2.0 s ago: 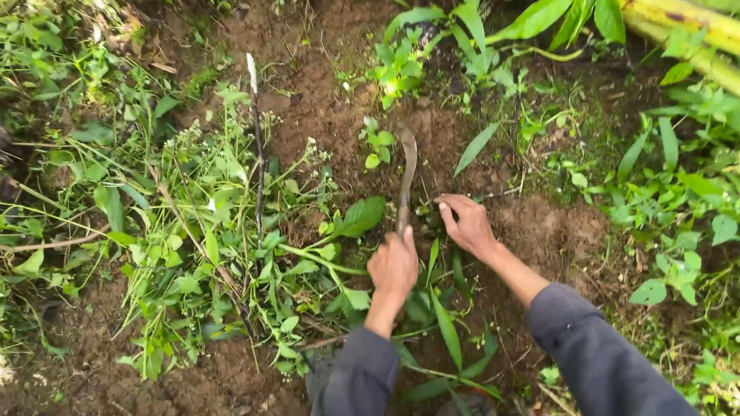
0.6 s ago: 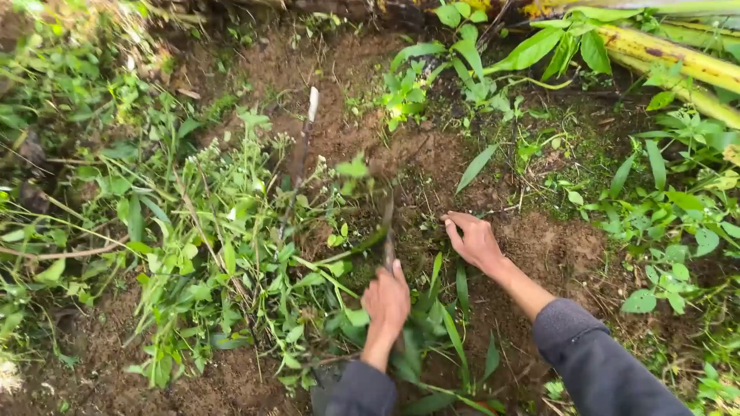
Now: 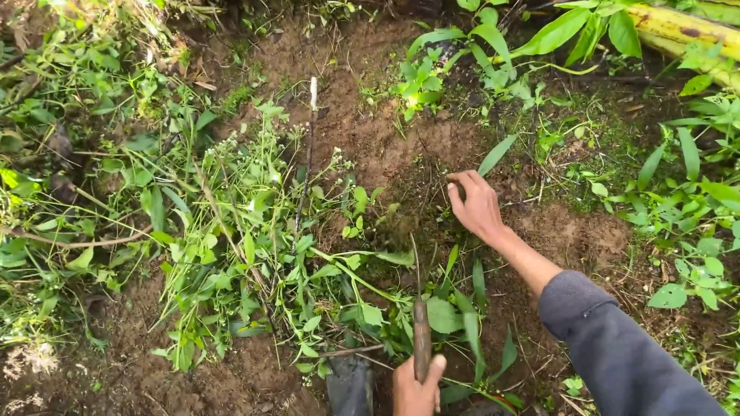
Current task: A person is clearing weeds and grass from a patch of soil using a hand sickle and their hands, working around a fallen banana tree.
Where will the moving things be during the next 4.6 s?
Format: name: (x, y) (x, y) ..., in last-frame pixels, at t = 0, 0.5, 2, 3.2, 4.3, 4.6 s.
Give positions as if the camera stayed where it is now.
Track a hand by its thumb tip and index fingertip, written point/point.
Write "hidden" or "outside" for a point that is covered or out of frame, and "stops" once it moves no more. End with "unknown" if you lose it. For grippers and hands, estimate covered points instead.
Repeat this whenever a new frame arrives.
hand sickle with wooden handle: (420, 303) (377, 278) (435, 265) (431, 257) (420, 271) (412, 289)
left hand: (440, 355)/(433, 376) (406, 327)/(405, 349) (422, 323)/(411, 328) (426, 286)/(428, 300) (419, 301)/(422, 316) (412, 324)/(413, 334)
right hand: (451, 186)/(449, 177) (397, 257)/(383, 247) (462, 205)/(466, 201) (501, 215)/(491, 218) stops

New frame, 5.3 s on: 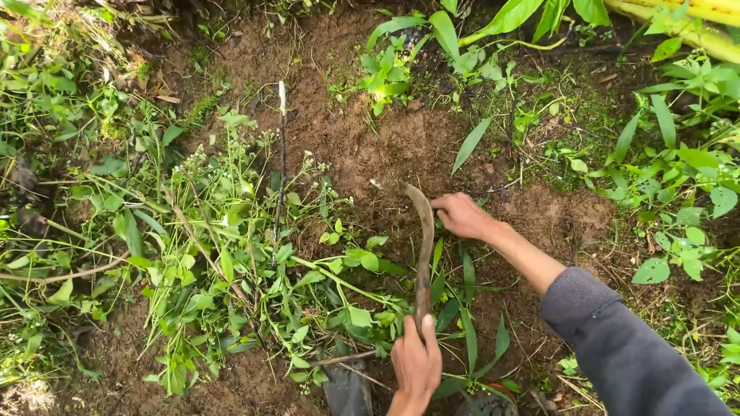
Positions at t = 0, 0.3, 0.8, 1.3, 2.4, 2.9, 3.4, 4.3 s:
hand sickle with wooden handle: (423, 268) (432, 234) (424, 257) (424, 226) (351, 178) (319, 243) (354, 224) (419, 262)
left hand: (428, 321)/(431, 328) (436, 272)/(434, 286) (426, 294)/(427, 307) (429, 256)/(430, 272) (350, 216)/(343, 206) (273, 283)/(301, 243) (315, 275)/(331, 241) (432, 291)/(438, 304)
right hand: (445, 211)/(426, 214) (466, 197)/(455, 185) (470, 197)/(461, 188) (473, 199)/(464, 189) (445, 210)/(448, 202) (448, 218)/(449, 203) (468, 271)/(459, 250) (514, 286)/(509, 265)

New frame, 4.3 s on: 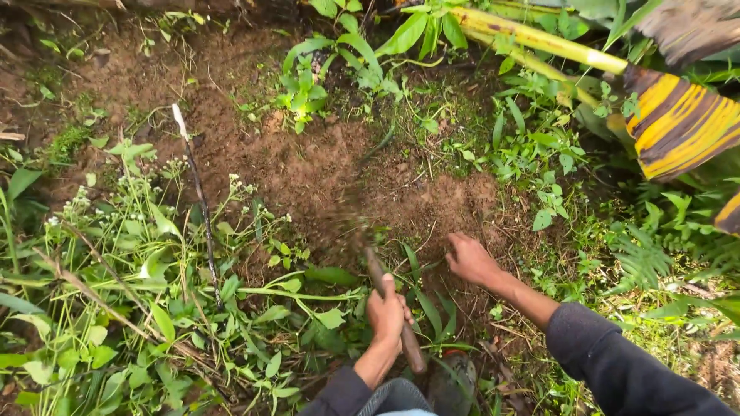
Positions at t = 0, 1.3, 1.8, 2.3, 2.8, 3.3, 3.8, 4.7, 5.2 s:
hand sickle with wooden handle: (371, 254) (399, 217) (365, 236) (328, 232) (288, 225) (283, 218) (303, 214) (302, 220) (363, 204)
bright green leafy weed clump: (302, 97) (302, 97) (302, 97) (302, 97) (302, 97) (302, 97) (302, 87) (324, 99) hidden
left hand: (389, 276)/(397, 287) (412, 242)/(419, 254) (395, 260)/(391, 258) (365, 258)/(363, 260) (323, 254)/(320, 258) (316, 253)/(315, 251) (317, 258)/(313, 259) (302, 275)/(296, 280) (363, 241)/(357, 247)
right hand: (450, 254)/(441, 238) (454, 254)/(450, 240) (464, 247)/(455, 243) (454, 245)/(448, 238) (369, 180)/(345, 157) (358, 245)/(367, 244) (316, 126)/(290, 120) (338, 117)/(334, 127) (366, 113)/(366, 121)

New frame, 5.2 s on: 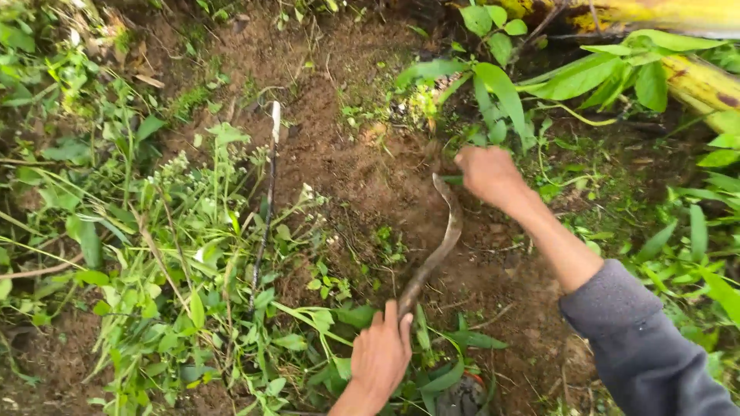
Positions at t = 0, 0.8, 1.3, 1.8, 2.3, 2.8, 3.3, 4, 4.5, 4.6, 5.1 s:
hand sickle with wooden handle: (424, 272) (430, 212) (419, 196) (422, 229) (421, 231) (428, 245) (435, 179) (409, 178) (401, 200) (393, 181) (382, 179)
left hand: (406, 316)/(399, 316) (435, 240)/(428, 262) (425, 227)/(412, 246) (422, 255)/(418, 274) (418, 267)/(421, 281) (432, 282)/(424, 292) (439, 212)/(432, 232) (418, 200)/(408, 222) (405, 227)/(412, 250) (403, 210)/(407, 231) (392, 204)/(406, 226)
right hand: (470, 170)/(467, 177) (490, 178)/(492, 182) (490, 179)/(492, 183) (492, 175)/(493, 179) (496, 173)/(493, 180) (496, 174)/(492, 183) (489, 179)/(490, 179) stops

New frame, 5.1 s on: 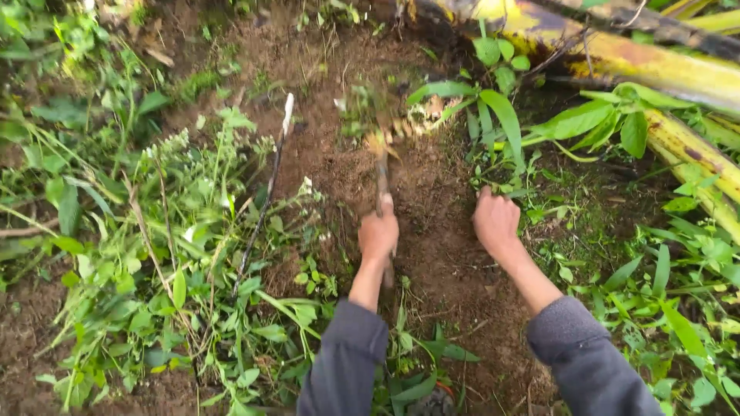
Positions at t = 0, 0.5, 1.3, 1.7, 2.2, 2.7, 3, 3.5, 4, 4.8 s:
hand sickle with wooden handle: (383, 185) (377, 191) (416, 202) (379, 218) (338, 251) (426, 157) (391, 151) (361, 140) (372, 178) (371, 216)
left hand: (390, 210)/(399, 234) (397, 218)/(396, 239) (436, 244)/(432, 250) (419, 248)/(413, 251) (385, 307)/(387, 305) (434, 182)/(435, 189) (408, 175)/(403, 181) (377, 155)/(374, 159) (395, 219)/(385, 214) (407, 269)/(394, 264)
right hand: (478, 201)/(483, 203) (481, 201)/(486, 201) (492, 198)/(483, 202) (489, 198)/(483, 203) (384, 213)/(384, 203) (394, 244)/(396, 233) (392, 267)/(397, 255) (375, 283)/(382, 267) (387, 283)/(382, 273) (410, 263)/(414, 254)

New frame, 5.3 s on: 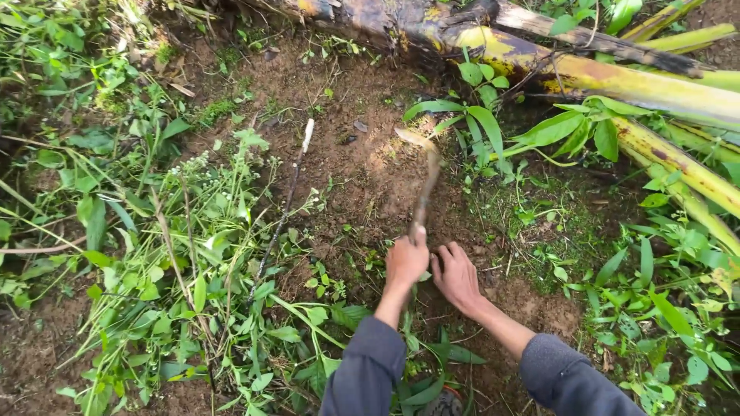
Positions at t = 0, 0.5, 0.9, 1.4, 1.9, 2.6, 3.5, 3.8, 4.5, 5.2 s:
hand sickle with wooden handle: (422, 206) (399, 228) (386, 270) (382, 294) (375, 243) (345, 251) (479, 268) (459, 259) (469, 228) (454, 248)
left hand: (431, 236)/(424, 254) (412, 262)/(411, 281) (396, 299)/(407, 324) (391, 340)/(421, 364) (398, 300)/(407, 299) (380, 288)/(350, 280) (462, 305)/(454, 307) (454, 294)/(444, 306) (470, 265)/(461, 280) (456, 274)/(442, 284)
right hand: (433, 257)/(437, 257) (432, 255)/(436, 256) (436, 251)/(438, 253) (424, 190)/(418, 167) (386, 241)/(380, 238) (440, 228)/(441, 224) (591, 228)/(593, 225) (553, 234)/(560, 221) (508, 234)/(520, 218) (514, 236)/(518, 217)

